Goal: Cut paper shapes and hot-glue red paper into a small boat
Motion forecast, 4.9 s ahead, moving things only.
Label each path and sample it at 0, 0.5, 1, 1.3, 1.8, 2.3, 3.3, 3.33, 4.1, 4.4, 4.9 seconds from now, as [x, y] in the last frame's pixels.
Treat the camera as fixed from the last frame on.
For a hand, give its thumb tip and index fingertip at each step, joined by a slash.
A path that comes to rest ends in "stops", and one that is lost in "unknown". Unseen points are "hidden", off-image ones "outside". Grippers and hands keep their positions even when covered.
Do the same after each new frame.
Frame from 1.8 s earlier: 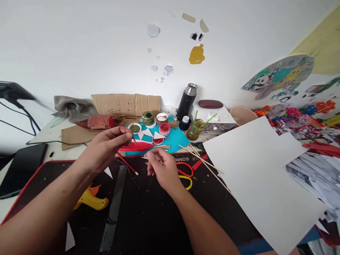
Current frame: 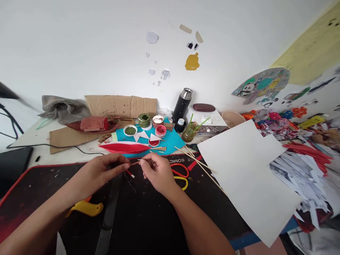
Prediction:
short thin wooden stick: [135, 164] [140, 162] stops
green-handled paintbrush: [200, 125] [200, 125] [200, 125] [199, 124] [220, 120] [222, 121] [196, 129] [196, 129] [213, 118] [216, 122] [216, 124]
left hand: [132, 168]/[128, 169] [139, 167]/[136, 169] stops
right hand: [140, 161]/[141, 166] [158, 147]/[158, 154] unknown

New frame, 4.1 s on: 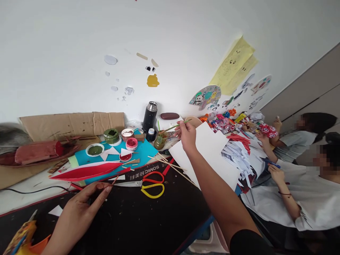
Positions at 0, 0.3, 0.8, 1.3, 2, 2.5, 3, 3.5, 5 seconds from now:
short thin wooden stick: [114, 182] [114, 181] [114, 182] [114, 181] [115, 181] [127, 173] hidden hidden hidden
green-handled paintbrush: [176, 125] [180, 128] [180, 130] [179, 132] [173, 132] [177, 130] [176, 130] [173, 130] [178, 134]
left hand: [111, 188]/[109, 189] [112, 188]/[108, 189] [113, 188]/[109, 189] [111, 188]/[108, 189] [111, 189]/[110, 189] [126, 175]/[124, 181] [157, 140]/[153, 143] [158, 139]/[155, 140] [160, 138]/[155, 140]
right hand: [180, 118]/[177, 124] [185, 120]/[182, 126] [183, 124]/[180, 129] [183, 122]/[178, 132] [172, 122]/[171, 133] [177, 119]/[175, 131] [176, 118]/[176, 130] [173, 118]/[172, 131] [182, 121]/[178, 132]

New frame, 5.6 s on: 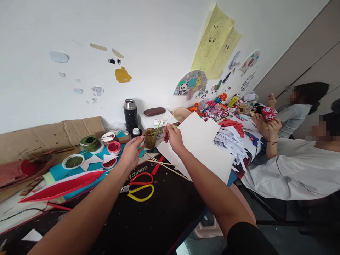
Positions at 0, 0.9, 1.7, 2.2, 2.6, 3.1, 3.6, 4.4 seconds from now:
short thin wooden stick: hidden hidden hidden hidden [100, 155] [61, 180] [68, 183] [71, 183]
green-handled paintbrush: [164, 130] [163, 134] [163, 135] [168, 135] [164, 141] [112, 160] [102, 170] [105, 169]
left hand: [145, 135]/[142, 138] [146, 135]/[143, 137] [147, 135]/[143, 137] [139, 135]/[135, 138] [99, 162]/[101, 165] [60, 186]/[66, 192] [67, 187]/[70, 194] [74, 186]/[71, 194]
right hand: [166, 119]/[165, 130] [161, 128]/[160, 134] [161, 127]/[159, 136] [168, 129]/[165, 136] [175, 131]/[170, 140] [123, 146]/[121, 156] [109, 156]/[108, 169] [112, 159]/[110, 170]

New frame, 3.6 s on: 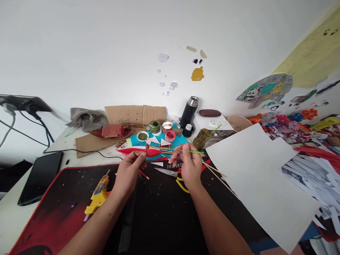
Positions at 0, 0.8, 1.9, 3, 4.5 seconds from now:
left hand: [148, 152]/[144, 157] [151, 154]/[144, 158] [150, 154]/[147, 162] [151, 153]/[148, 159] [155, 156]/[150, 161]

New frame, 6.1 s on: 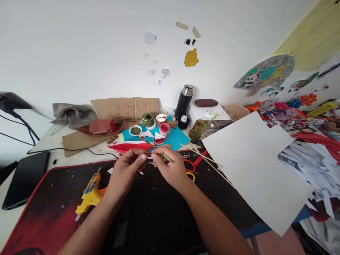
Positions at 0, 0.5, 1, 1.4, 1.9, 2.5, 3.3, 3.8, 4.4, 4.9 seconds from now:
short thin wooden stick: [149, 156] [146, 153] [147, 154] [147, 152] [134, 146] [134, 148] [129, 146] [124, 149] stops
green-handled paintbrush: [160, 152] [159, 149] [160, 150] [161, 149] [172, 152] [169, 151] [168, 150] [152, 164] [155, 161] [156, 161]
left hand: [147, 154]/[144, 156] [143, 153]/[137, 154] [145, 153]/[138, 155] [144, 152]/[138, 154] [133, 147]/[130, 150] [132, 147]/[128, 149] [128, 144]/[123, 149] [126, 144]/[120, 150] stops
right hand: [152, 154]/[150, 156] [154, 154]/[150, 156] [154, 154]/[150, 156] [156, 152]/[151, 155] [178, 150]/[164, 155] [174, 147]/[162, 155] [172, 149]/[160, 155] [152, 167]/[141, 169] [157, 163]/[146, 165] [157, 162]/[146, 164]

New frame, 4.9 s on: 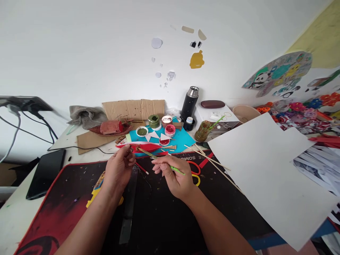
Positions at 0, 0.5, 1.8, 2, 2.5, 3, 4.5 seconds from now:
short thin wooden stick: [132, 148] [133, 146] [132, 146] [132, 146] [135, 147] [133, 145] [144, 119]
green-handled paintbrush: [160, 161] [166, 157] [175, 152] [173, 153] [169, 157] [168, 158] [173, 153]
left hand: [132, 144]/[127, 150] [133, 143]/[128, 149] [134, 143]/[129, 151] [133, 142]/[127, 150] [134, 144]/[130, 148] [131, 143]/[129, 148] [143, 118]/[140, 120]
right hand: [162, 162]/[151, 164] [168, 158]/[156, 159] [183, 150]/[169, 155] [181, 152]/[167, 156] [174, 156]/[161, 160] [173, 155]/[160, 159] [174, 150]/[163, 156]

